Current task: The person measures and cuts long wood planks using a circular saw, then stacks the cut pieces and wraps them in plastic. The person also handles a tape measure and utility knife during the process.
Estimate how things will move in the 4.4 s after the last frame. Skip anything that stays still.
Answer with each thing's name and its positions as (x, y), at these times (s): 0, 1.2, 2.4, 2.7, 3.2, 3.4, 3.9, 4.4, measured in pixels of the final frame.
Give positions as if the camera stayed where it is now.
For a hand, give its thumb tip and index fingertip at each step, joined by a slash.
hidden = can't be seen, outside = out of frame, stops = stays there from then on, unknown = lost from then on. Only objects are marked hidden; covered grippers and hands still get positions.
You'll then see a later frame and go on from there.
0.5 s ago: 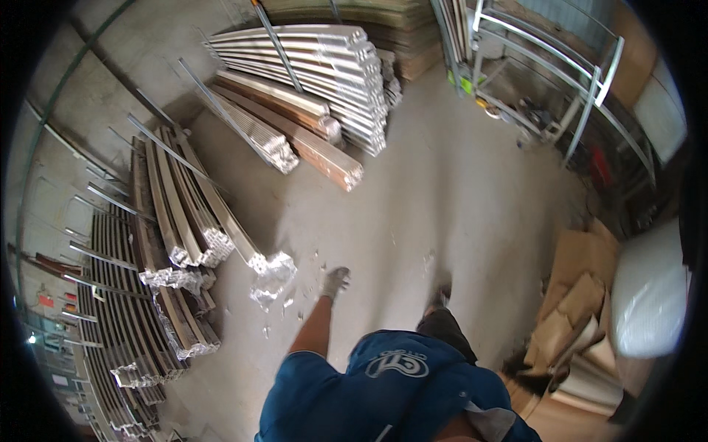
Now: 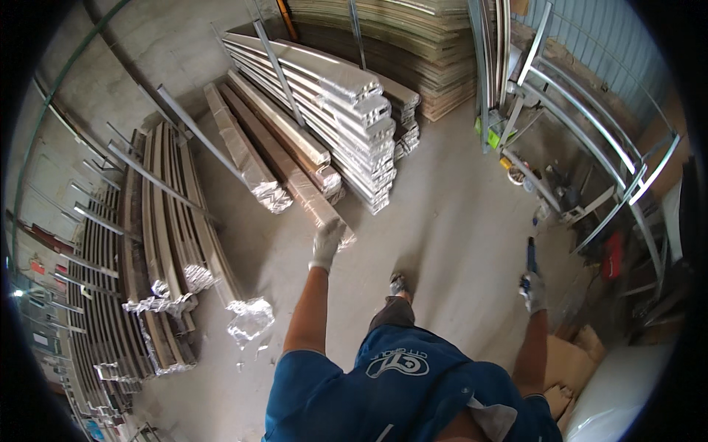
blue utility knife: (531, 260) (361, 57) (358, 56) (342, 60) (363, 53) (342, 57) (387, 76) (377, 67)
clear plastic wrap on white planks: (360, 86) (360, 86) (360, 86) (360, 86) (360, 86) (360, 86) (363, 93) (366, 99)
left hand: (342, 223)/(339, 219) (350, 83)/(329, 70) (342, 89)/(330, 81) (346, 86)/(332, 78) (345, 85)/(335, 79) (343, 85)/(336, 80) (357, 85)/(351, 79) (366, 95)/(358, 91)
right hand: (528, 271)/(528, 263) (369, 59)/(368, 56) (363, 61)/(364, 57) (348, 62)/(346, 60) (369, 55)/(366, 52) (347, 57)/(345, 55) (395, 80)/(393, 76) (386, 70)/(381, 65)

